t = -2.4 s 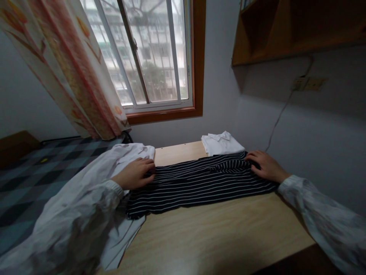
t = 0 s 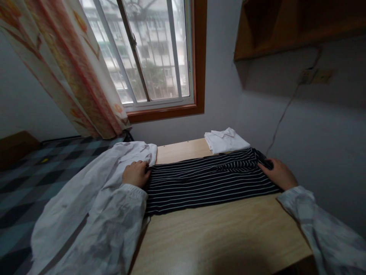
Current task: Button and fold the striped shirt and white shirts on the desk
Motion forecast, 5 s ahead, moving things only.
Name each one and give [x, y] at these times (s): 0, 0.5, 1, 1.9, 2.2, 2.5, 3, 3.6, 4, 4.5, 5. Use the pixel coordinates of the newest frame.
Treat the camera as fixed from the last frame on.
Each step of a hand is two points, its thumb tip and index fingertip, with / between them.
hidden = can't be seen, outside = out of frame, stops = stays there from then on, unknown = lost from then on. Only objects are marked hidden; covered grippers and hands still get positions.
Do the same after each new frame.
black striped shirt: [205, 182] [205, 181] [203, 182] [197, 178] [196, 177] [197, 177] [211, 174] [214, 173] [216, 172] stops
left hand: [150, 170]/[148, 169] [149, 167]/[143, 168] [153, 179]/[147, 175] [141, 174]/[134, 174] [136, 171]/[134, 169] [140, 163]/[135, 165] [172, 164]/[175, 160] [173, 191]/[165, 184] [170, 182]/[167, 184] [169, 183]/[172, 172] [167, 196]/[169, 194]
right hand: [258, 163]/[264, 160] [260, 162]/[269, 162] [257, 161]/[264, 157] [239, 158]/[242, 147] [221, 169]/[220, 159] [222, 169]/[220, 159] [222, 169]/[220, 159] [208, 173]/[204, 163] [180, 189]/[180, 188] [183, 183]/[185, 184] [191, 176]/[190, 175]

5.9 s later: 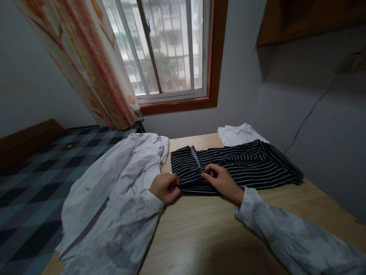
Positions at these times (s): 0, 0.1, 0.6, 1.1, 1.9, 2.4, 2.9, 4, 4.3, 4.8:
left hand: [176, 188]/[178, 186] [176, 189]/[178, 188] [175, 190]/[178, 189] [176, 190]/[179, 189] [177, 197]/[180, 195] [182, 181]/[182, 177] [184, 190]/[191, 188] [178, 171]/[174, 169] [183, 177]/[176, 168] [179, 175]/[177, 167]
right hand: [202, 173]/[205, 174] [204, 169]/[206, 170] [202, 184]/[207, 182] [208, 181]/[208, 180] [202, 178]/[205, 177] [205, 178]/[199, 170] [201, 178]/[203, 175] [198, 167]/[199, 166] [201, 182]/[198, 166] [210, 170]/[210, 167]

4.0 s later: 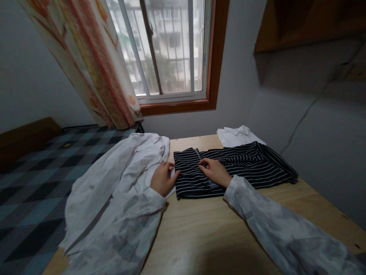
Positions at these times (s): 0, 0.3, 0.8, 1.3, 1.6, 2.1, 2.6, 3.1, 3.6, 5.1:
black striped shirt: [232, 168] [233, 168] [231, 169] [219, 177] [221, 177] [223, 176] [225, 176] stops
left hand: [180, 170]/[176, 168] [185, 176]/[178, 167] [180, 174]/[179, 166] [168, 179]/[168, 169] [185, 182]/[180, 175] [186, 178]/[187, 177] [178, 161]/[171, 157] [180, 165]/[176, 158] [180, 163]/[174, 158] [199, 206]/[206, 181]
right hand: [199, 166]/[199, 166] [202, 181]/[199, 166] [211, 169]/[210, 166] [223, 182]/[218, 165] [207, 174]/[206, 170] [189, 178]/[186, 176] [198, 169]/[202, 166] [190, 159]/[192, 159] [202, 158]/[208, 158] [217, 172]/[215, 165]

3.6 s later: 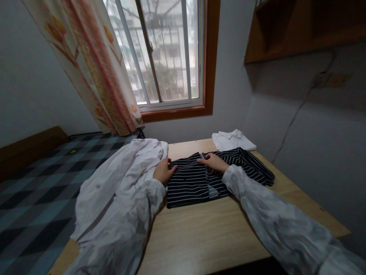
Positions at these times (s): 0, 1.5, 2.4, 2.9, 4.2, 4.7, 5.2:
left hand: [177, 166]/[172, 161] [193, 203]/[200, 180] [181, 174]/[177, 167] [179, 171]/[176, 167] [190, 185]/[191, 168] [190, 184]/[190, 171] [218, 166]/[214, 160]
right hand: [197, 160]/[203, 160] [209, 172]/[207, 166] [227, 173]/[224, 162] [242, 160]/[244, 160] [229, 170]/[224, 163] [239, 164]/[234, 157] [243, 157]/[244, 156]

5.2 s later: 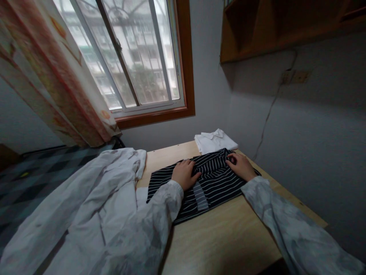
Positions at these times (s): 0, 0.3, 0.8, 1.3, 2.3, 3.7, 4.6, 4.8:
black striped shirt: [203, 184] [202, 183] [203, 184] [203, 185] [202, 187] [208, 181] [216, 174] [218, 174]
left hand: [200, 173]/[196, 167] [199, 173]/[198, 173] [204, 177]/[203, 173] [207, 182]/[202, 165] [162, 183]/[158, 183] [212, 164]/[210, 162] [201, 207]/[206, 193] [201, 201]/[199, 184]
right hand: [226, 160]/[227, 158] [230, 161]/[229, 158] [226, 158]/[222, 155] [217, 167]/[221, 156] [182, 196]/[183, 176] [217, 162]/[217, 162] [222, 155]/[224, 148] [229, 159]/[230, 152]

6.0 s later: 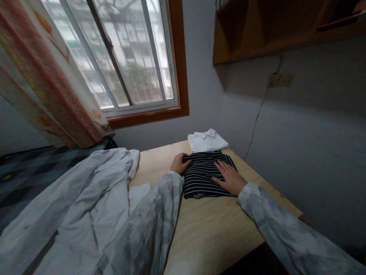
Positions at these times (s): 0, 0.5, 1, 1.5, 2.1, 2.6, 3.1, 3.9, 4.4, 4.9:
black striped shirt: [209, 174] [207, 176] [210, 177] [204, 180] [202, 181] [190, 171] [186, 180] [184, 180] stops
left hand: [191, 161]/[189, 158] [206, 184]/[202, 165] [201, 197]/[202, 175] [173, 188]/[185, 180] [188, 199]/[195, 192] [171, 162]/[174, 166] [165, 169]/[159, 169] [170, 172]/[172, 166] [161, 173]/[154, 168] [162, 167]/[158, 169]
right hand: [212, 178]/[213, 163] [208, 171]/[206, 159] [215, 170]/[213, 159] [230, 179]/[218, 174] [230, 183]/[220, 181] [205, 140]/[204, 145] [192, 158]/[195, 154] [188, 163]/[187, 159] [193, 164]/[197, 157] [192, 163]/[193, 161]

